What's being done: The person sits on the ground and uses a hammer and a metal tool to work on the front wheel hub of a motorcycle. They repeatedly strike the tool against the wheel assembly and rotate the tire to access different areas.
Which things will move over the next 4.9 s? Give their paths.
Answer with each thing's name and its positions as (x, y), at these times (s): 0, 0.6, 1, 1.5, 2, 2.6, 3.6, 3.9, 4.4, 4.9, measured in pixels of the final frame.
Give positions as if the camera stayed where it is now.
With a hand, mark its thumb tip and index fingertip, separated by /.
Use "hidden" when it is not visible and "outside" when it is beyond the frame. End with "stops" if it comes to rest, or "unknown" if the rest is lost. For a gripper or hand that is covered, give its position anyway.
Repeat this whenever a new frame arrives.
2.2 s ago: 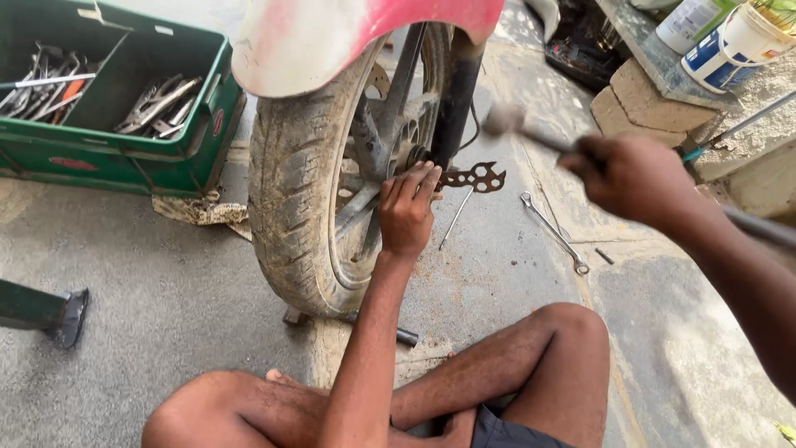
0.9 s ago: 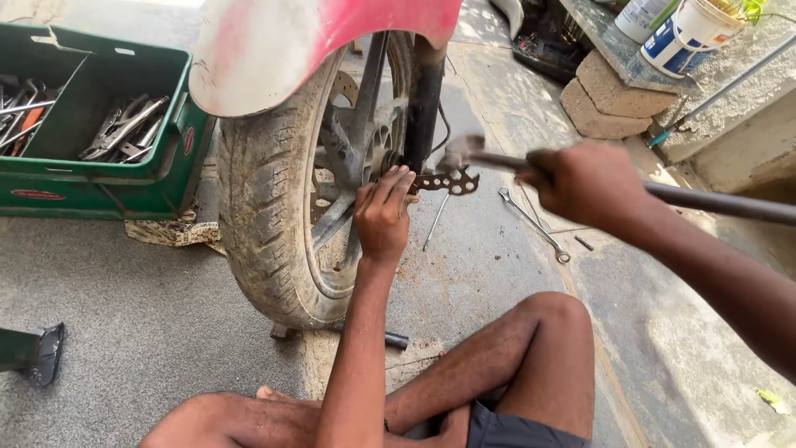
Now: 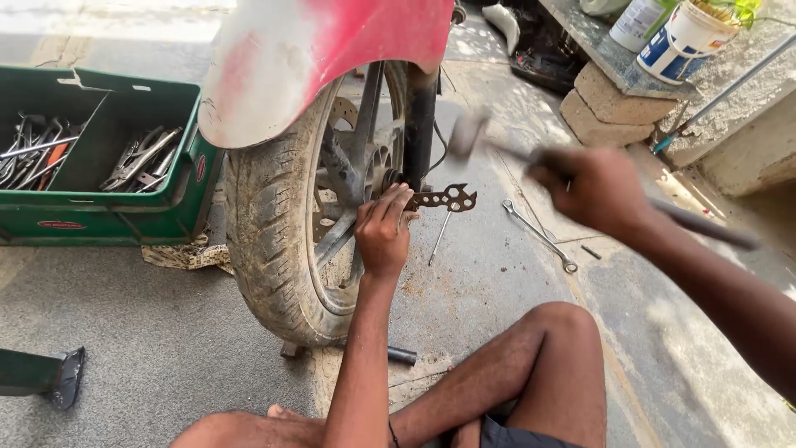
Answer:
claw hammer with dark metal handle: (591, 184) (593, 209) (558, 275) (513, 295) (534, 313) (536, 278) (531, 286) (516, 301) (479, 299) (479, 299)
flat rusty multi-hole wrench: (438, 199) (428, 205) (417, 295) (421, 319) (422, 318) (425, 318) (429, 321) (436, 323) (443, 301) (465, 279)
left hand: (408, 208)/(409, 190) (405, 216)/(400, 197) (400, 303)/(412, 290) (407, 322)/(414, 305) (408, 319)/(416, 303) (417, 316)/(417, 305) (419, 324)/(421, 318) (426, 334)/(424, 325) (424, 316)/(421, 300) (445, 286)/(453, 264)
right hand: (530, 177)/(528, 168) (548, 202)/(561, 179) (512, 264)/(518, 253) (476, 290)/(494, 286) (482, 297)/(503, 302) (472, 292)/(500, 281) (475, 283)/(504, 284) (470, 295)/(497, 295) (474, 276)/(473, 264) (494, 278)/(477, 280)

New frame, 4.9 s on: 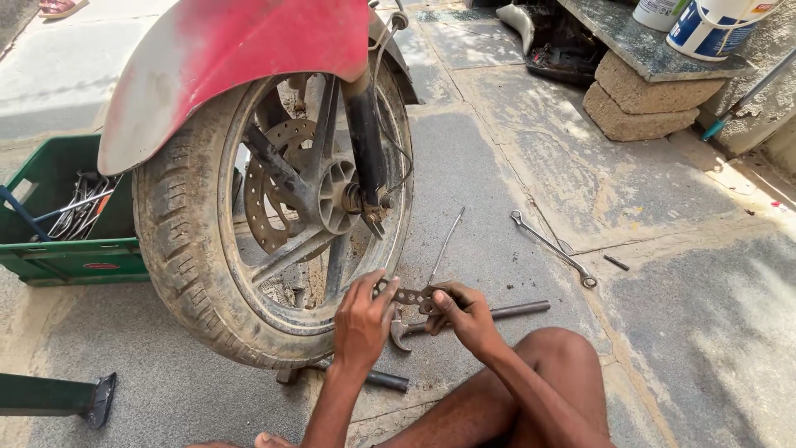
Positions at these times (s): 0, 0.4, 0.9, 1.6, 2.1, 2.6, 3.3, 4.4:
flat rusty multi-hole wrench: (410, 296) (379, 219) (392, 202) (379, 204) (377, 202) (371, 201) (366, 198) (360, 220)
left hand: (391, 305)/(395, 281) (378, 228)/(366, 207) (386, 213)/(362, 191) (379, 215)/(357, 195) (349, 212)/(356, 189) (355, 210)/(355, 194) (351, 209)/(351, 198) (350, 218)/(346, 200)
right hand: (438, 294)/(427, 297) (449, 287)/(441, 275) (428, 294)/(429, 280) (385, 189)/(388, 185) (379, 193)/(385, 187) (364, 197)/(395, 191) (357, 188)/(390, 193) (377, 213)/(384, 202)

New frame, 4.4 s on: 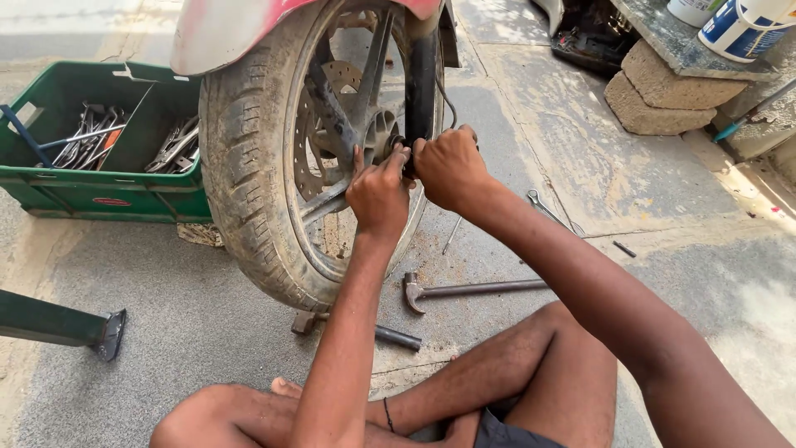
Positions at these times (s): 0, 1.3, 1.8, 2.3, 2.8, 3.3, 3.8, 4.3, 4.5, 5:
flat rusty multi-hole wrench: (412, 171) (408, 160) (412, 152) (414, 153) (411, 157) (414, 158) (414, 153) (420, 152) (425, 154) (427, 154)
motorcycle front wheel with red-white fender: (317, 152) (316, 150) (323, 141) (325, 148) (324, 153) (324, 152) (329, 146) (343, 152) (366, 158) (373, 157)
left hand: (403, 168)/(404, 148) (308, 264)/(263, 241) (326, 255)/(277, 242) (330, 261)/(282, 249) (335, 259)/(284, 247) (335, 250)/(282, 236) (339, 250)/(288, 239) (371, 257)/(307, 238) (396, 263)/(327, 243) (405, 265)/(333, 242)
right hand: (429, 166)/(438, 156) (407, 176)/(435, 151) (415, 164)/(444, 140) (417, 160)/(447, 142) (414, 161)/(442, 146) (417, 166)/(441, 149) (410, 170)/(441, 153) (411, 167)/(444, 146) stops

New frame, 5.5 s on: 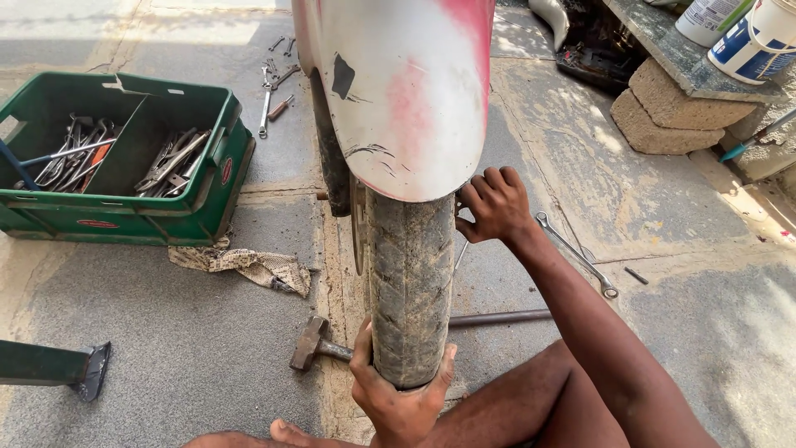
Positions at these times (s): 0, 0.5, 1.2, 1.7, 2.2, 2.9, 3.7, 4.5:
flat rusty multi-hole wrench: (459, 204) (454, 204) (450, 206) (448, 205) stops
motorcycle front wheel with red-white fender: (408, 220) (402, 220) (393, 218) (388, 218) (380, 216) (367, 216) stops
left hand: (452, 352)/(370, 325) (447, 351)/(367, 326) (440, 352)/(363, 323) (433, 351)/(357, 319) (426, 352)/(349, 320) (412, 350)/(341, 320) stops
right hand: (451, 208)/(473, 200) (442, 214)/(476, 200) (438, 218)/(475, 200) (434, 220)/(472, 199) (434, 221)/(472, 199) (431, 221)/(469, 200) (441, 223)/(468, 200) (437, 216)/(474, 201)

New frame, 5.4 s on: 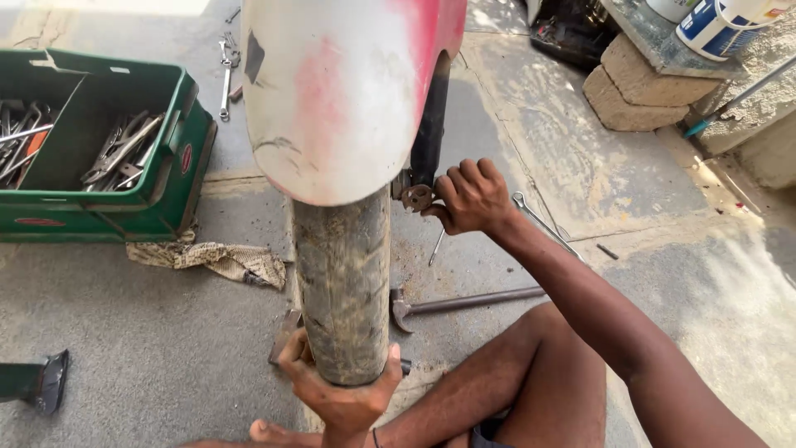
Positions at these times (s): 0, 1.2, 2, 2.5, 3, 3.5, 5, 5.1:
flat rusty multi-hole wrench: (423, 198) (425, 196) (425, 222) (454, 292) (448, 296) hidden hidden hidden
motorcycle front wheel with red-white fender: (342, 218) (336, 209) (346, 210) (354, 201) (409, 211) (421, 215) (419, 205) (418, 203)
left hand: (390, 349)/(307, 331) (369, 352)/(294, 332) (393, 351)/(315, 335) (396, 345)/(323, 332) (443, 348)/(349, 326) (462, 357)/(378, 324) (477, 374)/(397, 322) (477, 377)/(396, 322)
right hand: (418, 204)/(457, 194) (427, 209)/(458, 199) (412, 229)/(456, 236) (464, 303)/(464, 300) (460, 303)/(453, 295) (446, 307)/(445, 293) (441, 292)/(429, 285) (440, 304)/(430, 296)

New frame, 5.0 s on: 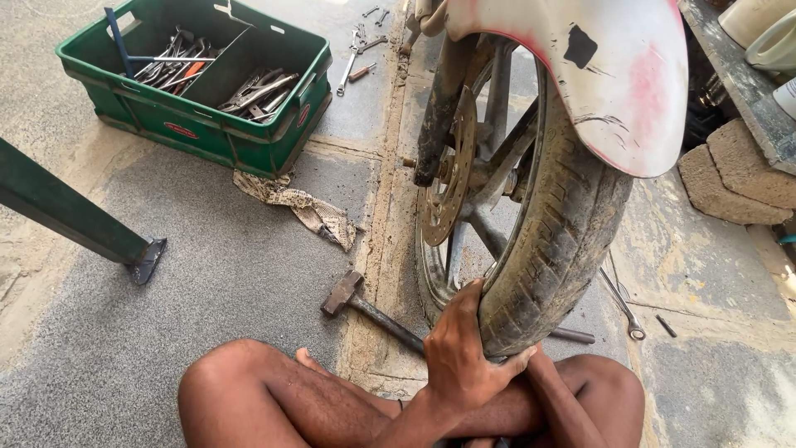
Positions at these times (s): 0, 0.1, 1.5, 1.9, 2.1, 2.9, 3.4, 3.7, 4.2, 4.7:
flat rusty multi-hole wrench: hidden hidden hidden (540, 336) (520, 320) (434, 226) (405, 242) (394, 265) (423, 249) (417, 217)
motorcycle front wheel with red-white fender: (522, 187) (523, 184) (523, 201) (489, 195) (457, 179) (431, 186) (424, 188) (424, 178) (420, 174) (423, 185)
left hand: (535, 351)/(475, 281) (535, 352)/(474, 282) (539, 353)/(470, 302) (500, 338)/(452, 294) (454, 328)/(391, 278) (387, 296)/(339, 258) (346, 303)/(335, 264) (341, 307)/(330, 270) (336, 304)/(322, 259) (335, 301)/(324, 257)
right hand: (494, 298)/(483, 290) (491, 308)/(481, 299) (509, 307)/(505, 294) (544, 332)/(527, 321) (525, 310)/(504, 309) (417, 228)/(430, 229) (394, 249)/(422, 257) (385, 272)/(413, 270) (413, 253)/(412, 249) (404, 225)/(419, 233)

